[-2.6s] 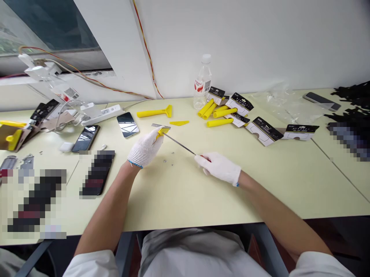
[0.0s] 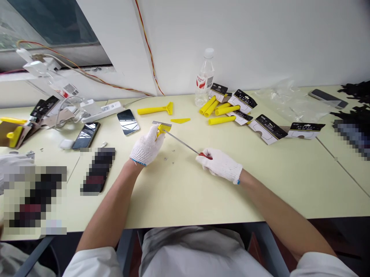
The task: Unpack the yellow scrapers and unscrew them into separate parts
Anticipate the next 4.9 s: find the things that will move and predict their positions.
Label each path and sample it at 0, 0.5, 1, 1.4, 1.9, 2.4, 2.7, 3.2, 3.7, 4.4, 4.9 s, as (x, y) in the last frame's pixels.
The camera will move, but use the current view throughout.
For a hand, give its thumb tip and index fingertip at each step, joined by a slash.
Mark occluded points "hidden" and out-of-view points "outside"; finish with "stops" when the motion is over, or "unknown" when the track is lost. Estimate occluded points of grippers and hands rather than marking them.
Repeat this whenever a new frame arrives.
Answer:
red-handled screwdriver: (198, 153) (203, 145) (201, 143) (202, 142) (202, 140) (202, 143) (202, 142) (202, 142) (203, 138) stops
yellow scraper: (157, 135) (165, 125) (164, 125) (164, 125) (163, 125) (164, 125) (163, 124) (163, 125) (161, 126) (163, 128) (162, 129)
left hand: (161, 136)/(160, 132) (170, 127)/(169, 124) (171, 126)/(171, 123) (170, 126)/(170, 124) (170, 126)/(169, 124) (170, 127)/(167, 126) (171, 126)/(167, 125) (171, 126)/(166, 126) (168, 125)/(166, 125) (171, 127)/(167, 128) (174, 129)/(168, 130)
right hand: (194, 157)/(205, 161) (201, 141)/(205, 156) (202, 140)/(205, 153) (203, 139)/(206, 154) (202, 142)/(209, 151) (202, 141)/(206, 153) (199, 144)/(209, 152) (202, 138)/(206, 151) (202, 142)/(211, 150) (196, 135)/(200, 133) (176, 125)/(176, 126)

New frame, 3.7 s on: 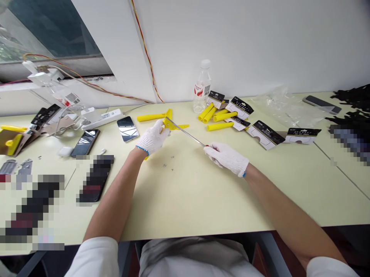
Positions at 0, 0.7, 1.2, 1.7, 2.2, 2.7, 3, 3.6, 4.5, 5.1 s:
yellow scraper: (161, 132) (162, 134) (161, 136) (157, 138) (157, 147) (153, 145) (156, 138) (159, 136) (160, 135) (160, 134)
yellow clamp plate: hidden hidden hidden hidden (171, 136) (163, 131) (165, 124) (166, 123) stops
metal scraper blade: hidden hidden hidden hidden (171, 132) (164, 127) (165, 120) (167, 119) stops
left hand: (167, 132)/(165, 131) (170, 134)/(166, 134) (174, 135)/(167, 136) (165, 136)/(163, 136) (169, 141)/(168, 144) (170, 138)/(161, 144) (169, 132)/(164, 137) (171, 129)/(167, 136) (171, 130)/(165, 137) (170, 128)/(168, 134)
right hand: (201, 149)/(210, 156) (196, 141)/(199, 139) (175, 131)/(175, 132) (178, 149)/(177, 151) (206, 157)/(216, 156) (210, 153)/(214, 155) (204, 147)/(207, 157) (203, 149)/(206, 160) (203, 149)/(206, 161) (199, 153)/(211, 159)

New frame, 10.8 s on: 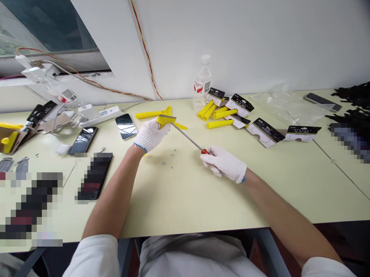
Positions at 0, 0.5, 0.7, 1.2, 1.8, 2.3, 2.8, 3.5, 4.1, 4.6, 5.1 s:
red-handled screwdriver: (200, 149) (200, 149) (200, 150) (200, 149) (201, 150) (201, 148) (201, 148) (201, 149) (208, 141) (214, 142) (214, 142)
yellow scraper: (158, 131) (158, 131) (158, 131) (157, 131) (157, 131) (156, 130) (156, 130) (154, 131) (154, 132) (154, 141) (155, 144)
yellow clamp plate: (166, 120) (167, 120) (167, 120) (166, 120) (166, 120) (165, 119) (165, 119) (163, 118) (163, 119) (166, 125) (168, 128)
metal scraper blade: (168, 116) (169, 116) (168, 117) (167, 116) (167, 116) (166, 115) (166, 115) (164, 114) (164, 115) (168, 121) (169, 124)
left hand: (169, 125)/(164, 133) (170, 125)/(164, 134) (169, 125)/(164, 133) (169, 126)/(164, 133) (169, 125)/(164, 133) (168, 125)/(163, 132) (167, 124)/(163, 132) (166, 124)/(161, 131) (165, 126)/(161, 133) (170, 134)/(167, 139) (171, 137)/(167, 143)
right hand: (197, 156)/(206, 160) (198, 154)/(207, 161) (200, 150)/(205, 160) (199, 151)/(207, 161) (201, 147)/(205, 162) (200, 148)/(206, 159) (200, 149)/(207, 160) (202, 146)/(204, 158) (210, 142)/(213, 145) (171, 137)/(172, 127) (167, 137)/(169, 129)

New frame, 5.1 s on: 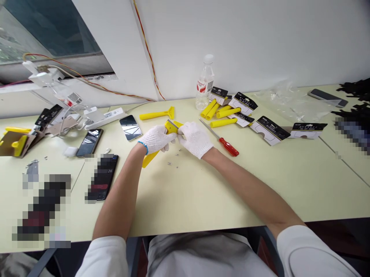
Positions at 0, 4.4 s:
red-handled screwdriver: (220, 139) (226, 135)
yellow scraper: (160, 144) (156, 114)
yellow clamp plate: (172, 129) (162, 143)
left hand: (176, 137)/(172, 143) (170, 106)/(166, 110)
right hand: (172, 137)/(173, 129) (226, 138)/(229, 142)

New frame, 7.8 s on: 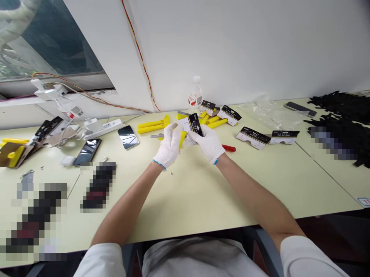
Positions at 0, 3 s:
yellow scraper: (184, 134) (191, 128)
black and white packaging card: (191, 125) (189, 133)

